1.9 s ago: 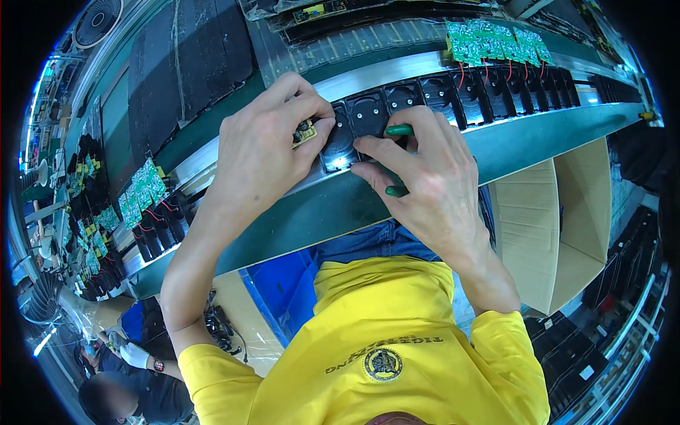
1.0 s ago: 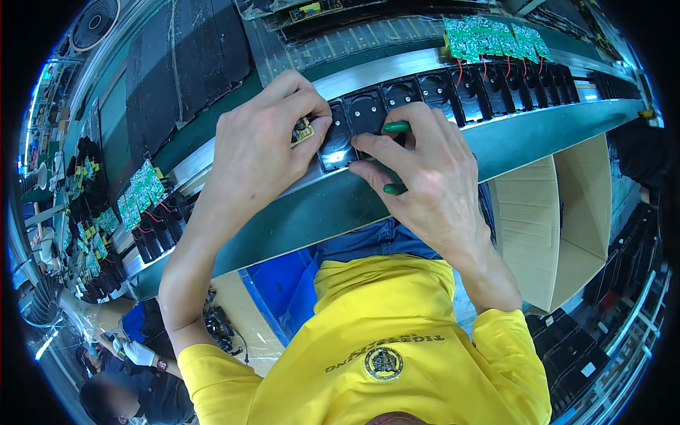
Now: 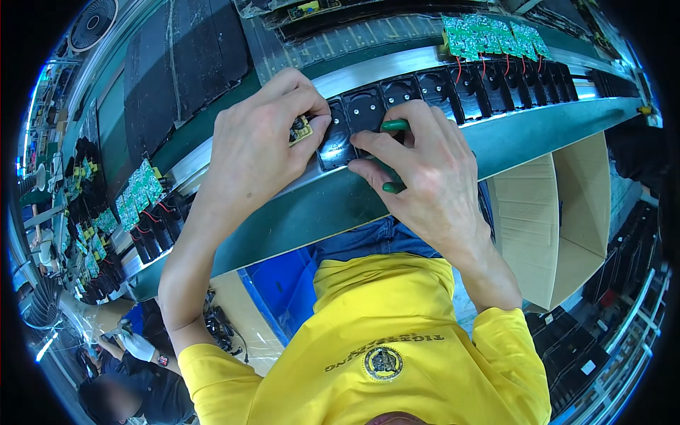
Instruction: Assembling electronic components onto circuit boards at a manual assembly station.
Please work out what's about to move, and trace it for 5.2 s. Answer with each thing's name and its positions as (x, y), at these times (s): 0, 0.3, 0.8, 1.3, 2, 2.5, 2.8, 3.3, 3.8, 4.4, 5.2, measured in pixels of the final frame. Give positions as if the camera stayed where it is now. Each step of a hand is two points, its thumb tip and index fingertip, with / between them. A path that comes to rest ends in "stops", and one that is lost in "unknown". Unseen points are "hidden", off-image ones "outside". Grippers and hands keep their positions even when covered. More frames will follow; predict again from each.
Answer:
green-handled pliers: (394, 126) (395, 125) (360, 95) (365, 122) (369, 143) (505, 116) (550, 112) (561, 144) (522, 130) (512, 140) (420, 130)
small circuit board with wires: (300, 130) (317, 130) (316, 135) (315, 134) (219, 140) (168, 149) (168, 152) (166, 156) stops
small circuit board with wires: hidden hidden hidden hidden hidden hidden hidden outside (418, 64) (339, 155) (300, 104)
black plastic casing: (335, 138) (340, 145) (345, 146) (345, 146) (256, 177) (202, 201) (185, 206) stops
black plastic casing: (364, 113) (364, 113) hidden hidden (331, 132) (366, 120) (366, 120) (366, 120) hidden hidden (364, 120)
left hand: (313, 120)/(311, 120) (325, 120)/(320, 119) (317, 132)/(317, 129) (319, 130)/(318, 126) (319, 65)/(325, 32) (194, 193)/(195, 169) (209, 117)/(219, 96) outside (443, 93)/outside (395, 166)/(403, 128) (330, 106)/(320, 107)
right hand: (369, 160)/(364, 141) (369, 159)/(362, 136) (357, 0)/(310, 11) (316, 26)/(299, 47) (371, 160)/(356, 145) (546, 94)/(551, 91) (535, 92)/(541, 93) (542, 114)/(549, 107) (451, 96)/(454, 51) (431, 146)/(431, 120) (390, 148)/(390, 132)

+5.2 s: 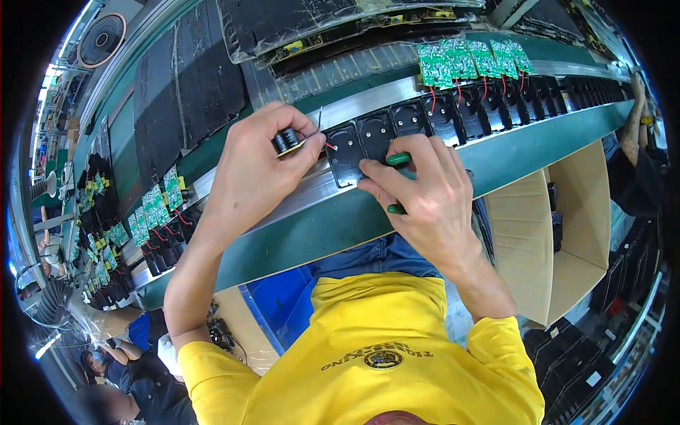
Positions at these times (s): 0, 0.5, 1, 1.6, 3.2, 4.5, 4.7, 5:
small circuit board with wires: (288, 141) (295, 143) (294, 144) (303, 147) (314, 158) (314, 140) (321, 142) (331, 144)
black plastic casing: (345, 154) hidden hidden (350, 162) (349, 154) (349, 155) (350, 161) (353, 169)
left hand: (314, 143)/(305, 143) (317, 144)/(309, 140) (314, 144)/(306, 141) (320, 149)/(318, 143) (326, 156)/(324, 151) (330, 140)/(328, 140) (332, 139)/(327, 139) (338, 142)/(335, 140)

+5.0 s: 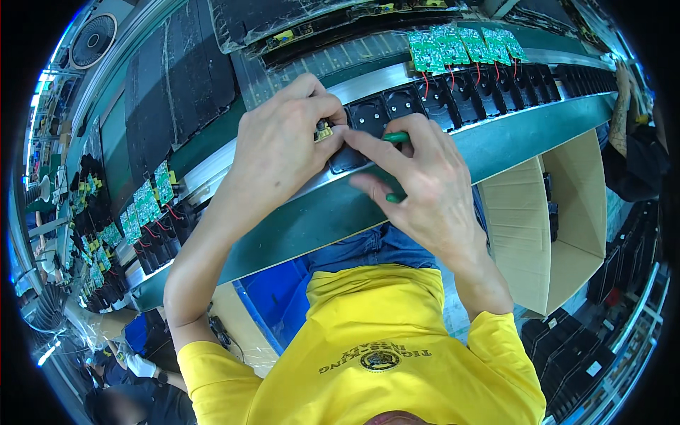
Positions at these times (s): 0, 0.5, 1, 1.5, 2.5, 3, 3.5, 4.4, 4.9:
green-handled pliers: (395, 139) (356, 109) (363, 114) (415, 139) (547, 111) (541, 106) (542, 97) (496, 163) (464, 156)
small circuit board with wires: (323, 132) (324, 137) hidden hidden hidden hidden hidden (179, 171) (179, 171)
small circuit board with wires: hidden hidden hidden hidden hidden hidden outside (354, 184) (293, 170)
row of black casings with green boards: (478, 93) (478, 93) (478, 93) (478, 93) (478, 98) (465, 105) (445, 109) (453, 99) (453, 99)
left hand: (331, 130)/(327, 127) (329, 137)/(327, 137) (354, 129)/(350, 123) (356, 116)/(350, 104) (212, 126)/(218, 108) outside outside (354, 204)/(378, 117) (347, 167)/(332, 160)
right hand: (364, 168)/(357, 137) (388, 15)/(327, 41) (384, 43)/(365, 57) (397, 162)/(379, 140) (531, 90)/(535, 89) (525, 91)/(528, 92) (509, 88)/(519, 78) (380, 181)/(375, 155) (382, 157)/(375, 136)

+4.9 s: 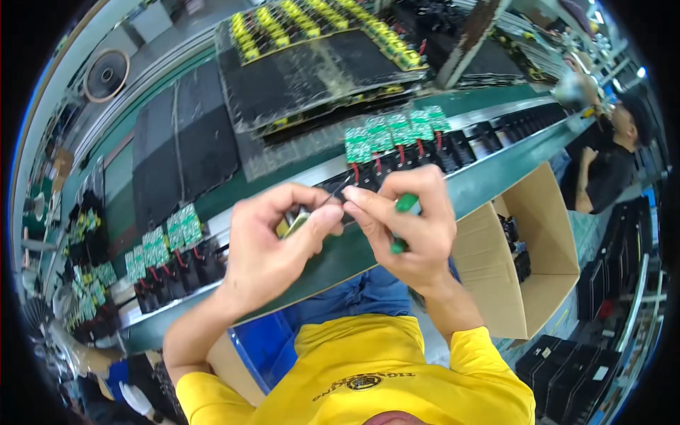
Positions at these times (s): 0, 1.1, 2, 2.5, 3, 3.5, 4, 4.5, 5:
green-handled pliers: (406, 206) (359, 213) (360, 211) (359, 211) (371, 242) (326, 186) (315, 193) (376, 230) (364, 205)
small circuit board with wires: (294, 222) (274, 199) (272, 199) (274, 200) (276, 205) (282, 208) (288, 210) stops
left hand: (330, 219)/(320, 216) (296, 203)/(290, 203) (295, 203)/(289, 203) (294, 204)/(288, 204) (291, 206)/(292, 202) (293, 210)/(299, 206) (294, 207)/(300, 204) (297, 209)/(299, 203) (305, 201)/(303, 201)
right hand: (352, 214)/(346, 199) (336, 230)/(335, 218) (336, 228)/(336, 218) (336, 229)/(336, 218) (323, 221)/(320, 191) (342, 124)/(310, 134) (334, 129)/(307, 149) (338, 211)/(332, 181) (343, 227)/(341, 214)

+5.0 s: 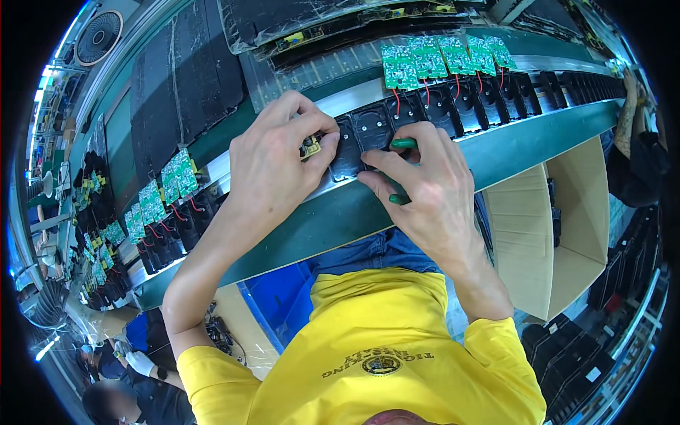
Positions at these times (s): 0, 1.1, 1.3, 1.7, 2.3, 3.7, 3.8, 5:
green-handled pliers: (403, 146) (402, 146) (400, 144) (401, 145) (401, 145) (383, 145) (375, 159) (538, 116)
small circuit board with wires: (309, 148) (313, 146) (314, 147) (314, 146) (328, 149) (318, 146) (319, 114) hidden
black plastic casing: (344, 152) (346, 151) (345, 152) (347, 152) (353, 155) (327, 168) hidden hidden
row of black casings with green boards: (462, 106) (462, 106) (462, 106) (462, 106) (462, 106) (462, 106) (462, 106) (445, 113)
left hand: (325, 137)/(323, 137) (325, 138)/(323, 138) (326, 136)/(324, 136) (326, 139)/(322, 139) (334, 137)/(330, 138) (318, 154)/(317, 143) (316, 131)/(317, 109) outside
right hand: (373, 172)/(372, 156) (374, 173)/(371, 157) (374, 173)/(371, 157) (372, 174)/(371, 158) (373, 174)/(368, 152) (350, 177)/(343, 156) (359, 179)/(354, 164) (517, 100)/(526, 95)

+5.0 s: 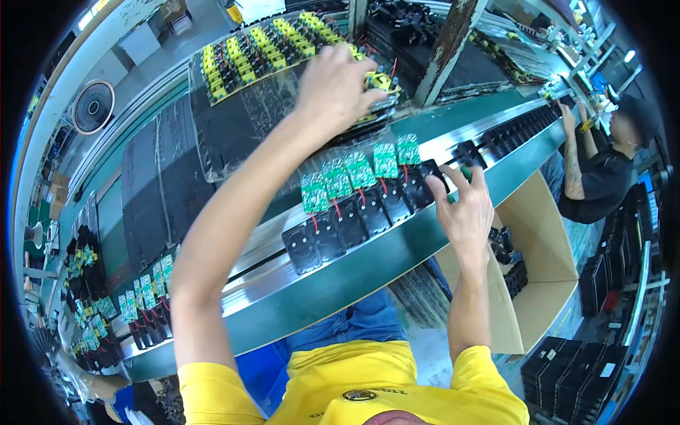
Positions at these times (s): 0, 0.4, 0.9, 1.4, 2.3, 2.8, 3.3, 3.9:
green-handled pliers: (457, 189) (474, 213) (420, 232) (391, 255) (340, 245) (341, 244) (337, 242) (331, 240)
small circuit board with wires: (377, 82) (401, 98) (334, 247) (264, 291) (259, 241) (260, 242) (261, 243) (264, 248)
left hand: (374, 93)/(363, 74) (404, 115)/(402, 96) (348, 258)/(354, 208) (305, 265)/(301, 260) (279, 238)/(274, 238) (279, 240)/(275, 239) (278, 240)/(273, 239) (280, 244)/(282, 237)
right hand: (435, 182)/(445, 174) (435, 196)/(447, 172) (358, 262)/(363, 235) (318, 262)/(324, 244) (321, 265)/(318, 252) (321, 265)/(319, 252) unknown

